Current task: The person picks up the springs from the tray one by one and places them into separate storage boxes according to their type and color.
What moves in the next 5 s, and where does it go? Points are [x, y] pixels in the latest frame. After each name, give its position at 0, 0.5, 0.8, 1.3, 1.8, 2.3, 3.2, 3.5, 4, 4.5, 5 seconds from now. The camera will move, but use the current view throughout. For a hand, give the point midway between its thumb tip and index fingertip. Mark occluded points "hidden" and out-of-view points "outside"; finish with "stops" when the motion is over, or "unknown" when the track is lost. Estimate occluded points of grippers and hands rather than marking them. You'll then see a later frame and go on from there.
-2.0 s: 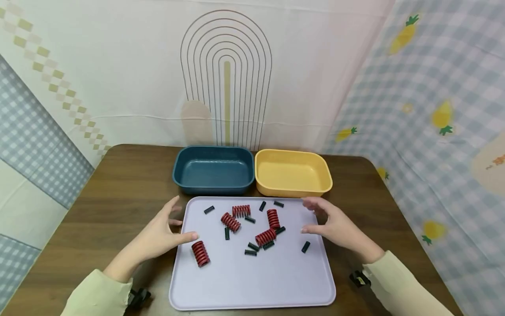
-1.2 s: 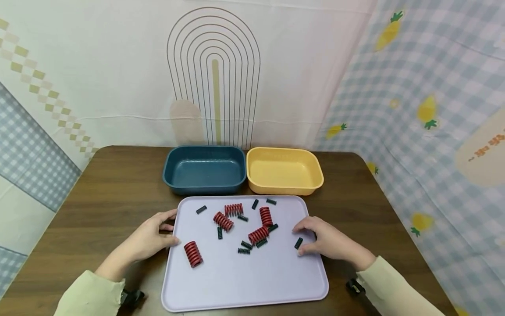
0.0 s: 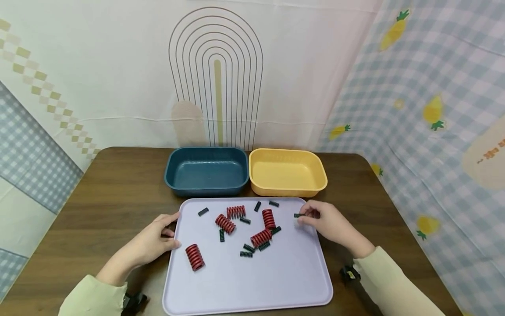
small dark green spring: [299, 215] [302, 184] [298, 178] [294, 179] [292, 180] hidden hidden hidden hidden hidden hidden
right hand: [301, 218] [303, 187] [299, 181] [295, 182] [293, 182] [297, 179] [282, 196] [276, 205] [271, 215] stops

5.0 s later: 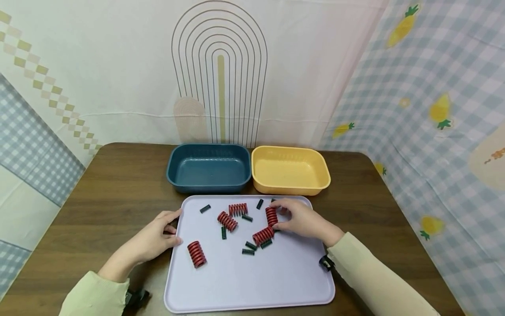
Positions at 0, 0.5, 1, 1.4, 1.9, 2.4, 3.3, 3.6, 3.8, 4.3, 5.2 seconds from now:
large red spring: [271, 217] [268, 204] [250, 185] [241, 176] [232, 170] [228, 172] [226, 180] stops
right hand: [272, 217] [269, 204] [251, 186] [241, 177] [233, 170] [229, 172] [237, 166] [247, 178] [255, 190] [276, 211] [280, 228]

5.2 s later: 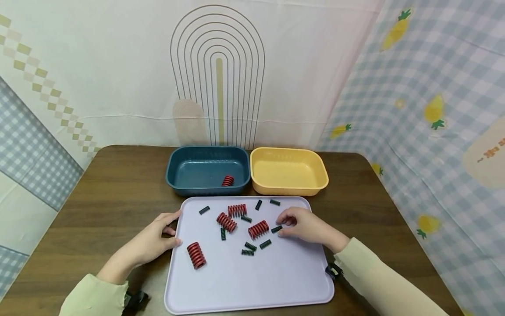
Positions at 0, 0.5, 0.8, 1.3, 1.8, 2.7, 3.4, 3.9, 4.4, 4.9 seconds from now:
small dark green spring: [277, 229] [276, 229] [279, 225] [288, 204] [297, 177] [294, 176] hidden hidden hidden hidden
right hand: [279, 228] [280, 230] [283, 227] [291, 206] [299, 182] [296, 178] [294, 178] [280, 198] [270, 226] [268, 242]

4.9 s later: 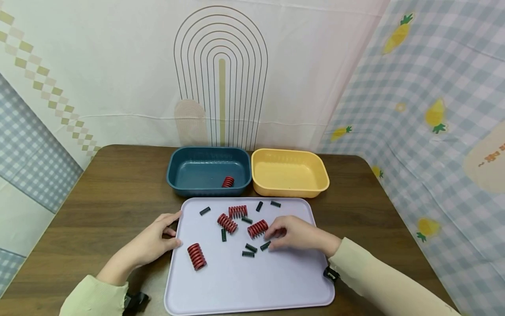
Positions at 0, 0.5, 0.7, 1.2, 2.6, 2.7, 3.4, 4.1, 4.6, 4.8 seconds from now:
small dark green spring: [265, 246] [265, 246] [265, 246] [269, 233] [298, 179] [297, 179] [295, 183] [281, 166] stops
right hand: [269, 243] [269, 246] [270, 246] [273, 234] [300, 182] [300, 182] [299, 182] [288, 185] [268, 213] [264, 222]

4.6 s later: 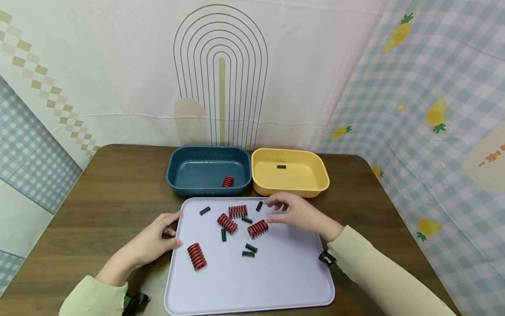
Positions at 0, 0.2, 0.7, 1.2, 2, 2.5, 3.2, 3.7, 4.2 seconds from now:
large red spring: [258, 228] [258, 228] [258, 228] [259, 229] [257, 213] [244, 188] [221, 173] [216, 182] [214, 181]
right hand: [268, 213] [264, 222] [261, 229] [261, 231] [260, 216] [246, 192] [223, 177] [219, 180] [229, 175]

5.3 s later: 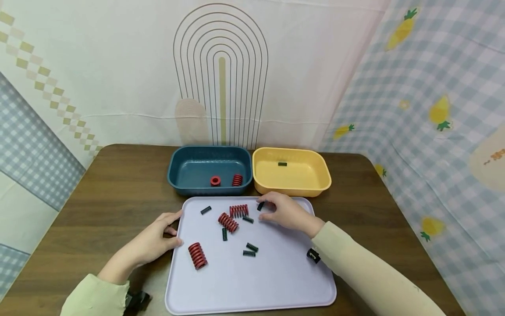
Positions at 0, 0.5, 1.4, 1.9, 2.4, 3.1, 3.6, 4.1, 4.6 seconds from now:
small dark green spring: [260, 206] [262, 214] [262, 204] [282, 177] [293, 174] [292, 184] stops
right hand: [260, 209] [262, 217] [264, 206] [282, 180] [294, 175] [293, 178] [292, 174] [285, 199] [278, 208]

